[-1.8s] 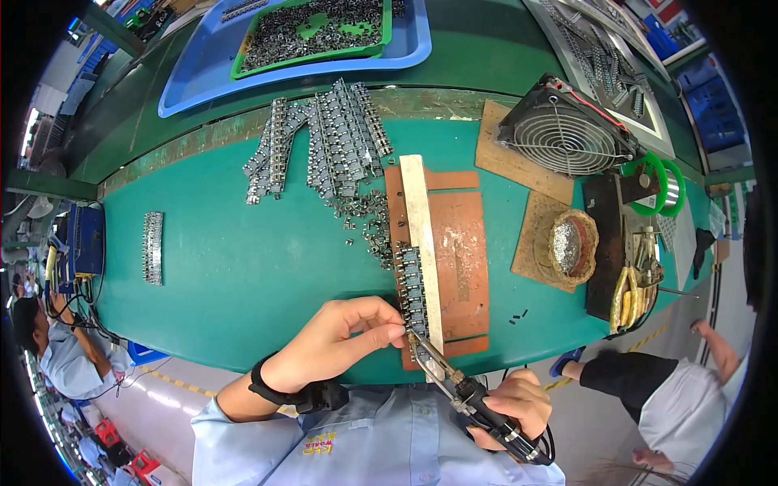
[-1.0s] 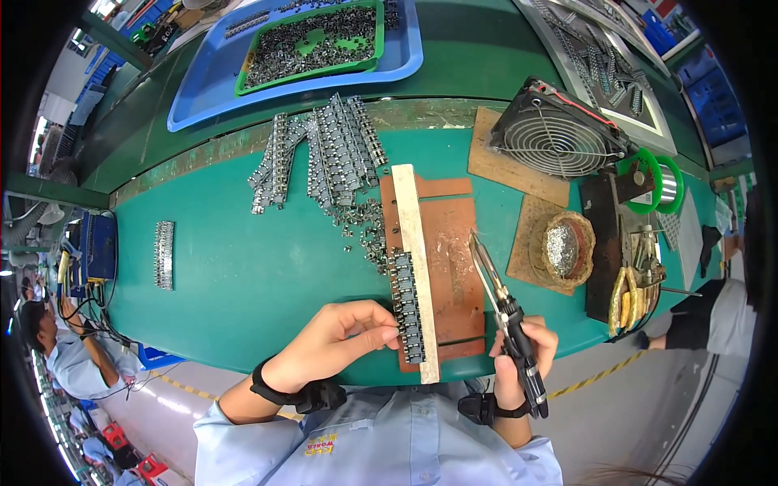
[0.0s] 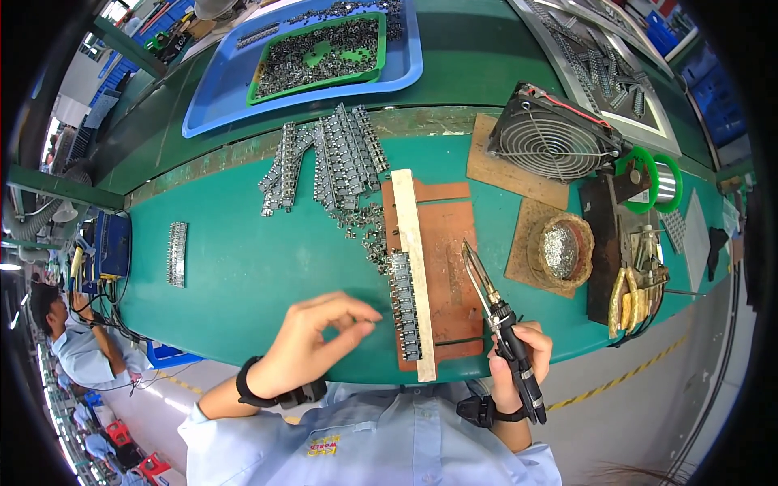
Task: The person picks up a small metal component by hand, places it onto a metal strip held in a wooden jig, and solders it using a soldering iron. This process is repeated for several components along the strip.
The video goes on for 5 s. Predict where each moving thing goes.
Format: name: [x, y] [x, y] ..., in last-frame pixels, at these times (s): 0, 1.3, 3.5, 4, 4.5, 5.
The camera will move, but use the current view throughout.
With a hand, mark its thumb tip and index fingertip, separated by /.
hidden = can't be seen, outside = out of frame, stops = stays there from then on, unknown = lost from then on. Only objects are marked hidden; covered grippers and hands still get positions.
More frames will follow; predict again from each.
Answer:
black soldering iron: [502, 320] [501, 326] [468, 399] [476, 397] [516, 321] [513, 319]
small metal component: [378, 320] [400, 338] hidden [400, 337] [398, 336] hidden
left hand: [362, 329]/[365, 312] [390, 341]/[394, 335] unknown
right hand: [488, 356]/[515, 330] [487, 361]/[514, 332] [464, 429]/[482, 404] [471, 427]/[492, 400] [509, 360]/[532, 326] [506, 359]/[528, 327]

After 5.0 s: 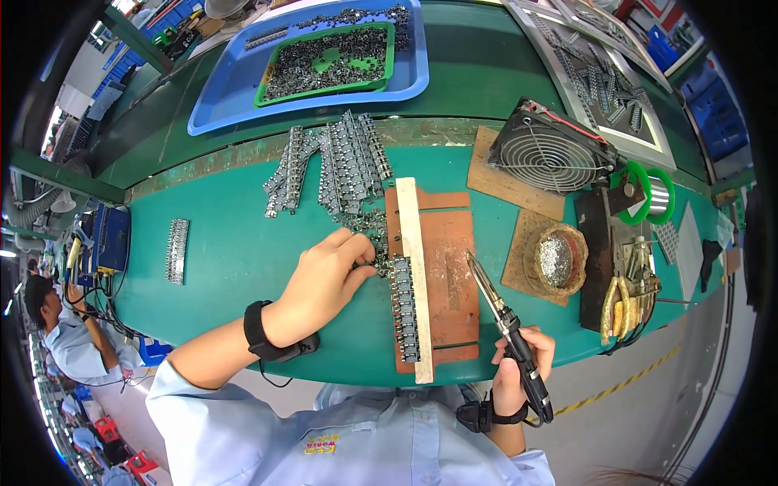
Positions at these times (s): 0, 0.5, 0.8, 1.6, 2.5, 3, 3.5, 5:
black soldering iron: [508, 324] [506, 324] [507, 325] [508, 325] [505, 326] [515, 340] [478, 405] [469, 405]
small metal component: [373, 264] [366, 266] [358, 273] [370, 323] [402, 348] stops
left hand: [367, 270]/[366, 259] [363, 272]/[360, 262] [351, 279]/[352, 268] [363, 333]/[361, 324] [392, 348]/[394, 340] [392, 352]/[399, 354] stops
right hand: [501, 362]/[523, 332] [499, 361]/[522, 331] [502, 360]/[522, 329] [499, 361]/[522, 332] [495, 362]/[520, 334] [506, 380]/[530, 346] [471, 437]/[497, 408] [465, 435]/[484, 409]

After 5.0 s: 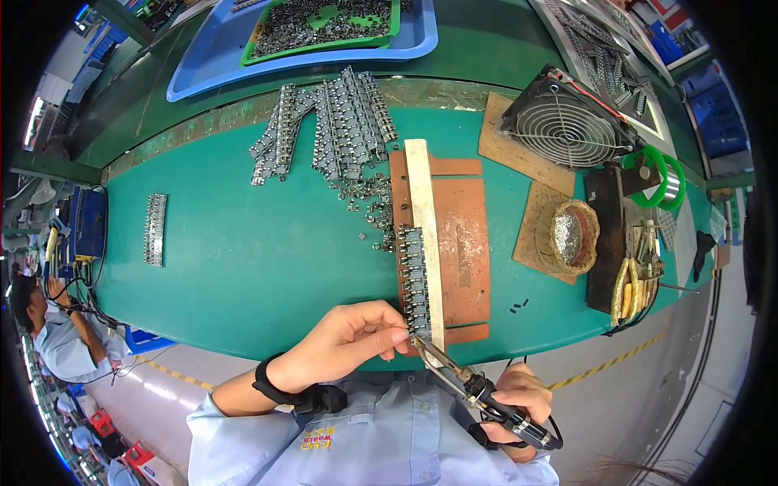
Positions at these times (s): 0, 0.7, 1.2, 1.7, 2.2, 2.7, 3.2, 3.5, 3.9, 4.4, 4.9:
black soldering iron: [480, 390] [477, 390] [510, 374] [521, 315] [512, 324] [508, 323] [506, 316] [510, 309] [514, 306] [513, 306] [509, 311]
small metal component: [362, 236] [362, 236] [362, 236] [362, 236] [362, 236] [360, 230] [344, 256] [381, 337] [387, 347] [396, 342] [406, 341]
right hand: [477, 421]/[497, 393] [473, 420]/[495, 395] [498, 413]/[528, 379] [517, 355]/[535, 324] [500, 369]/[530, 333] [487, 370]/[528, 327] [489, 355]/[524, 323] [496, 344]/[527, 316] [500, 338]/[528, 314] [502, 340]/[527, 314] [499, 345]/[525, 317]

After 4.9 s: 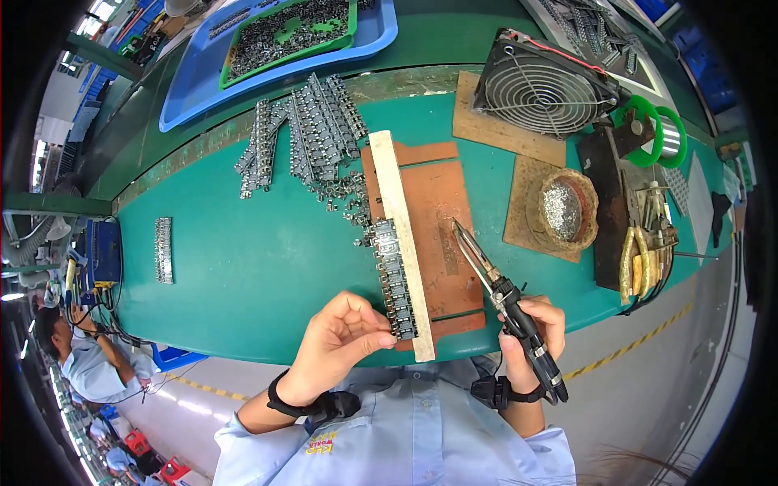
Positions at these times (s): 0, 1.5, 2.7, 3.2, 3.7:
black soldering iron: [506, 298] [506, 297] [470, 318] [448, 318] [445, 319]
right hand: [497, 335]/[523, 303] [495, 335]/[523, 304] [438, 371]/[456, 343] [416, 361]/[422, 349] [419, 355]/[420, 346]

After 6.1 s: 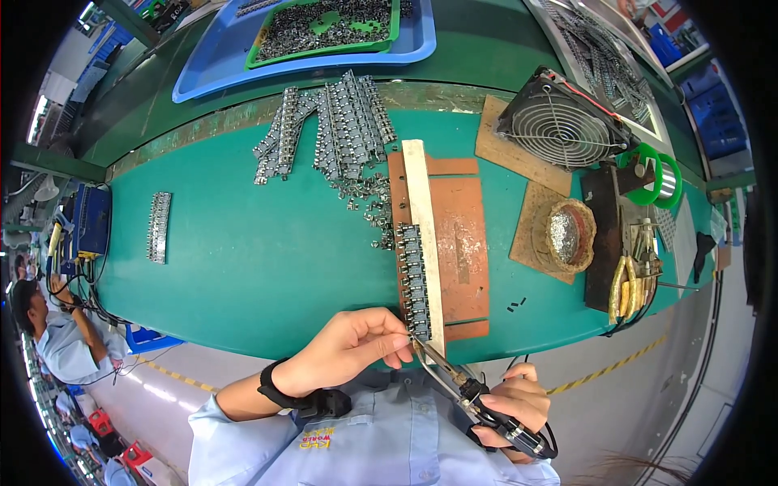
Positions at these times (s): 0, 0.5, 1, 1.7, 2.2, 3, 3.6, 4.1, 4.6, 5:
black soldering iron: [474, 394] [474, 395] [473, 396] [502, 320] [496, 302] [495, 302] [490, 303] [486, 302] stops
grey metal strip with soldered components: [413, 282] [413, 282] [413, 282] [413, 282] [436, 280] [436, 279] [429, 276] [419, 265] [422, 252] [428, 244]
right hand: [468, 426]/[485, 397] [469, 428]/[486, 398] [471, 428]/[487, 397] [478, 359]/[507, 336] [450, 336]/[484, 321] [457, 335]/[484, 318] [455, 333]/[479, 319] stops

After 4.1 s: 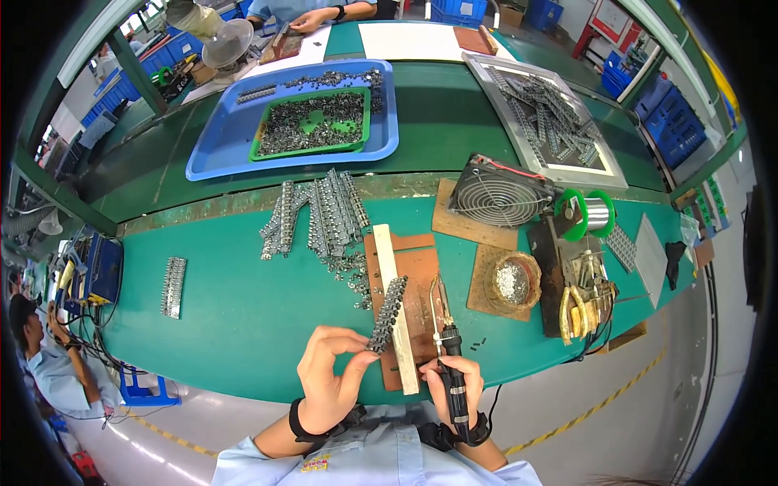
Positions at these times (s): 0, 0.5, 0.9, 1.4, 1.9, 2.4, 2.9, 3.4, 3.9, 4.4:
black soldering iron: [451, 344] [449, 341] [450, 340] [450, 341] [452, 342] [455, 338] [462, 336] [469, 334] [465, 337] [440, 332]
grey metal strip with soldered components: [388, 315] [389, 305] [392, 298] [396, 300] [380, 307] [197, 295] [187, 297] stops
grey metal strip: [286, 217] [286, 217] [286, 217] [286, 217] [286, 217] [286, 217] [286, 217] [288, 216] [366, 320] [395, 350]
left hand: [375, 354]/[360, 341] [386, 347]/[374, 331] [400, 336]/[385, 322] [406, 341]/[392, 328] [371, 345]/[362, 328] [186, 325]/[181, 316] [242, 321]/[236, 308] [296, 226]/[278, 214] [357, 343]/[360, 320] [398, 362]/[389, 364]
right hand: [427, 372]/[443, 359] [427, 371]/[442, 357] [429, 370]/[444, 356] [429, 370]/[444, 357] [431, 371]/[446, 356] [439, 367]/[454, 351] [447, 366]/[461, 348] [452, 361]/[465, 347] [445, 367]/[461, 353] [411, 373]/[432, 351]

